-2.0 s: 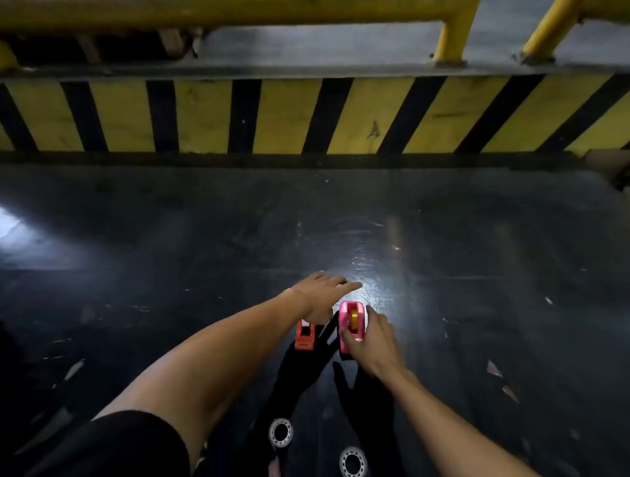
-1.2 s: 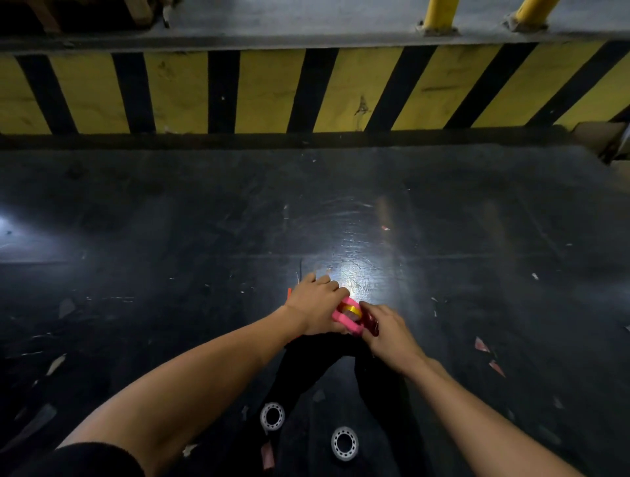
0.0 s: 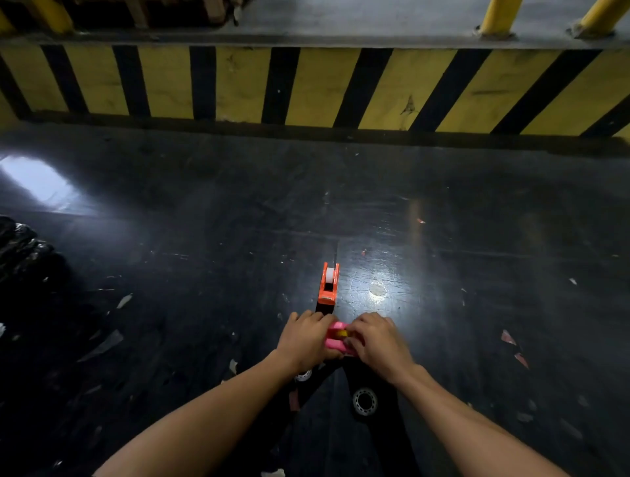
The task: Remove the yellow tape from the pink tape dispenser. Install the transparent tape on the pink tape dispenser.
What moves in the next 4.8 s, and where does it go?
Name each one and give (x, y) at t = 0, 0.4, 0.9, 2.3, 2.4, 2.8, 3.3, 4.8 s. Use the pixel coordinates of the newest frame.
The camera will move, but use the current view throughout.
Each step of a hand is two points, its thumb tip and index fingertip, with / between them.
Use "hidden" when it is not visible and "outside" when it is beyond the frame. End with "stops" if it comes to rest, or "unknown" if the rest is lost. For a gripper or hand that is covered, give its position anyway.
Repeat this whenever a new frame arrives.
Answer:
pink tape dispenser: (338, 339) (344, 342) (341, 372) (341, 372) (341, 372) (341, 372) (341, 372) (344, 346)
yellow tape roll: (342, 333) (356, 317) (364, 335) hidden hidden hidden (396, 383) (396, 383)
transparent tape roll: (365, 401) (365, 401) (365, 401) (356, 351) (355, 344) (349, 343) (346, 354) (343, 332)
clear plastic spool hub: hidden hidden (360, 341) (332, 340) (340, 340) (344, 343) (345, 357) hidden
left hand: (343, 352)/(334, 320) (344, 354)/(336, 308) (365, 346)/(360, 336) (331, 345)/(332, 332) (338, 347)/(339, 332) (343, 347)/(347, 330) (346, 359)/(346, 343) (344, 334)/(346, 325)
right hand: (346, 335)/(346, 328) (350, 322)/(355, 320) (370, 336)/(362, 334) (354, 357)/(352, 336) (357, 347)/(355, 327) (352, 346)/(349, 330) (357, 356)/(360, 342) (346, 343)/(350, 339)

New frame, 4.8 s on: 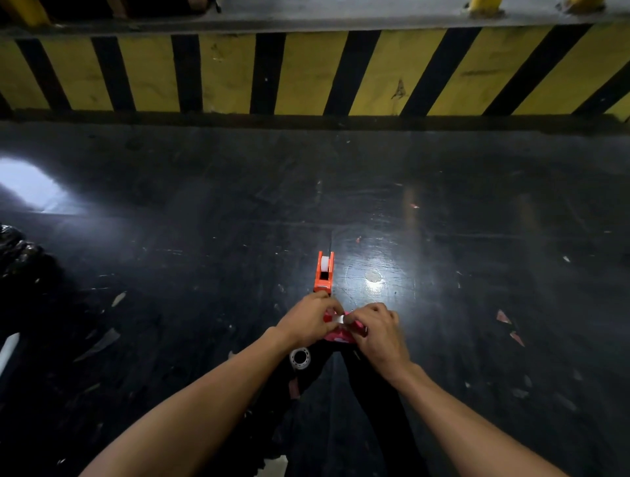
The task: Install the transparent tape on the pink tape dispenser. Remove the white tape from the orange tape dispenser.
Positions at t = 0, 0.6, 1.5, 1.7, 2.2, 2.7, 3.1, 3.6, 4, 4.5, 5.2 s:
pink tape dispenser: (340, 331) (342, 333) (350, 331) (349, 330) (349, 331) (335, 325) (367, 289) (377, 272) stops
orange tape dispenser body: (324, 271) (324, 271) (324, 271) (324, 271) (324, 271) (324, 271) (324, 271) (324, 271) (324, 271) (333, 301) (347, 308)
orange dispenser side cover: (318, 269) (318, 269) (318, 269) (318, 269) (318, 269) (318, 269) (318, 269) (318, 269) (318, 269) (326, 297) (298, 297)
white tape roll: (325, 264) (325, 264) (325, 264) (325, 264) (325, 264) (325, 264) (325, 264) (325, 264) (325, 264) (332, 288) (343, 295)
transparent tape roll: (340, 320) (340, 322) (344, 322) (345, 322) (344, 323) (339, 321) (374, 290) (381, 267) stops
left hand: (341, 322)/(342, 312) (340, 320)/(339, 312) (344, 325)/(340, 313) (342, 325)/(340, 313) (341, 324)/(343, 310) (289, 313)/(278, 289) (288, 317)/(278, 291) (289, 318)/(278, 293) (313, 282)/(314, 267) (328, 294)/(322, 297) (307, 307)/(294, 301)
right hand: (343, 330)/(347, 326) (347, 318)/(349, 324) (377, 326)/(379, 336) (375, 325)/(378, 333) (373, 327)/(372, 322) (338, 342)/(343, 301) (356, 300)/(379, 292) (360, 270)/(394, 265) (331, 273)/(333, 257) (334, 297)/(340, 295) (346, 301)/(349, 296)

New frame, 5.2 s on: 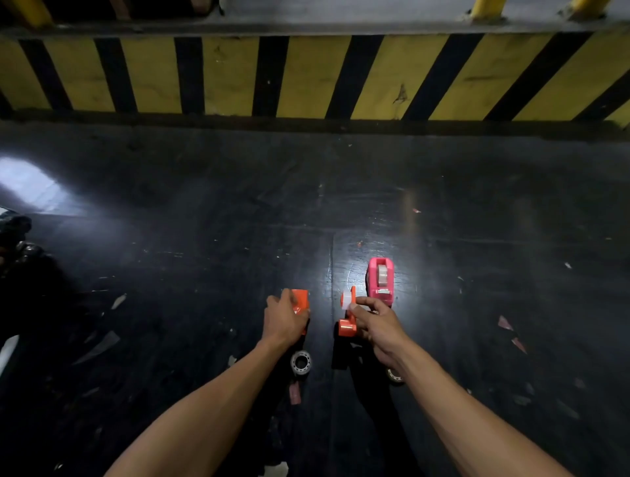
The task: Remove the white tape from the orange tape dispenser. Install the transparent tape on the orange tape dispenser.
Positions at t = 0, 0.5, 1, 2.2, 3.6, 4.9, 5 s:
orange tape dispenser body: (348, 313) (341, 317) (360, 313) (337, 341) (340, 342) (347, 334) (346, 333)
orange dispenser side cover: (299, 301) (296, 299) (296, 299) (296, 299) (296, 299) (329, 321) (331, 324)
white tape roll: (345, 300) (336, 305) (327, 317) (324, 326) stops
transparent tape roll: (300, 363) (300, 363) (300, 363) (311, 341) (335, 331) (349, 320) (348, 318)
left hand: (308, 311)/(296, 305) (336, 292)/(340, 300) (331, 319)/(333, 310) (315, 350)/(315, 333) (335, 341)/(335, 321) (334, 317)/(334, 293) (336, 315)/(337, 292)
right hand: (348, 306)/(351, 301) (338, 309)/(338, 303) (361, 307)/(362, 300) (334, 338)/(336, 324) (341, 334)/(336, 315) (350, 329)/(349, 306) (349, 327)/(348, 305)

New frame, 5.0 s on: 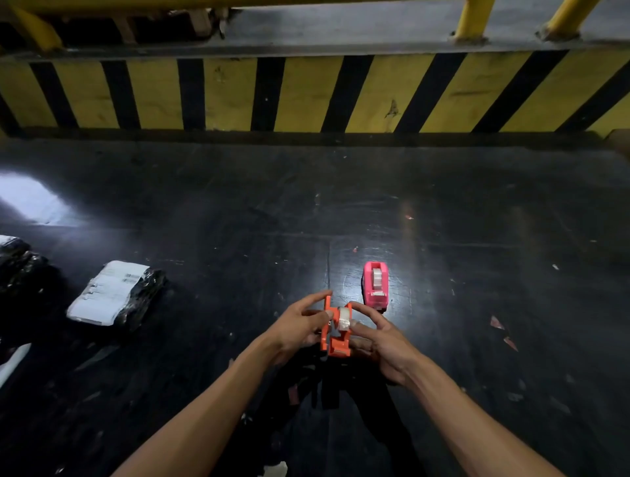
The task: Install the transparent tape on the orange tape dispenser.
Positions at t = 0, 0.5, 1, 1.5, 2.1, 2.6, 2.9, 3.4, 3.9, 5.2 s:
orange tape dispenser body: (342, 332) (342, 335) (339, 333) (335, 331) (331, 336) (332, 363) (330, 362) (327, 362) (332, 360) (331, 358)
orange dispenser side cover: (327, 323) (327, 327) (327, 329) (326, 328) (322, 337) (326, 370) (325, 369) (324, 369) (329, 367) (329, 365)
transparent tape roll: (344, 319) (344, 320) (340, 320) (337, 320) (332, 329) (325, 358) stops
left hand: (332, 315)/(333, 293) (334, 317)/(335, 294) (330, 318)/(331, 299) (329, 322)/(328, 299) (329, 339)/(326, 314) (320, 370)/(324, 348) (320, 370)/(319, 347) stops
right hand: (344, 326)/(343, 305) (345, 328)/(344, 306) (344, 326)/(341, 304) (340, 324)/(338, 303) (326, 355)/(324, 327) (338, 372)/(332, 341) (337, 353)/(335, 333) (329, 350)/(328, 344) (367, 361)/(354, 351) (361, 380)/(354, 351)

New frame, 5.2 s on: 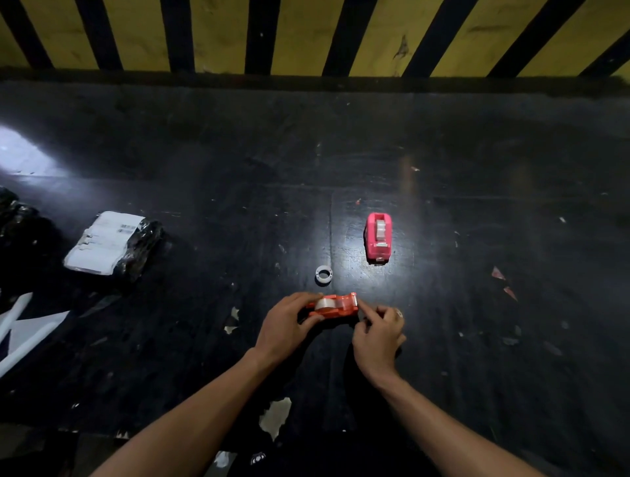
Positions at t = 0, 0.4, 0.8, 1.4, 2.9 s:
orange tape dispenser body: (334, 306) (335, 307) (327, 309) (340, 241) (340, 234)
orange dispenser side cover: (332, 313) (334, 313) (325, 316) (333, 240) (333, 233)
yellow tape roll: (399, 315) (399, 315) (399, 315) hidden (350, 297)
white tape roll: (324, 274) (324, 274) (324, 274) (324, 274) (309, 271)
transparent tape roll: (326, 304) (326, 304) (323, 305) (344, 239) (341, 227)
left hand: (322, 317)/(321, 296) (322, 318)/(322, 295) (293, 309)/(294, 278) (288, 299)/(276, 275) (312, 278)/(311, 265)
right hand: (363, 326)/(356, 300) (357, 325)/(342, 299) (341, 324)/(336, 282) (331, 247)/(348, 244) (351, 307)/(349, 297)

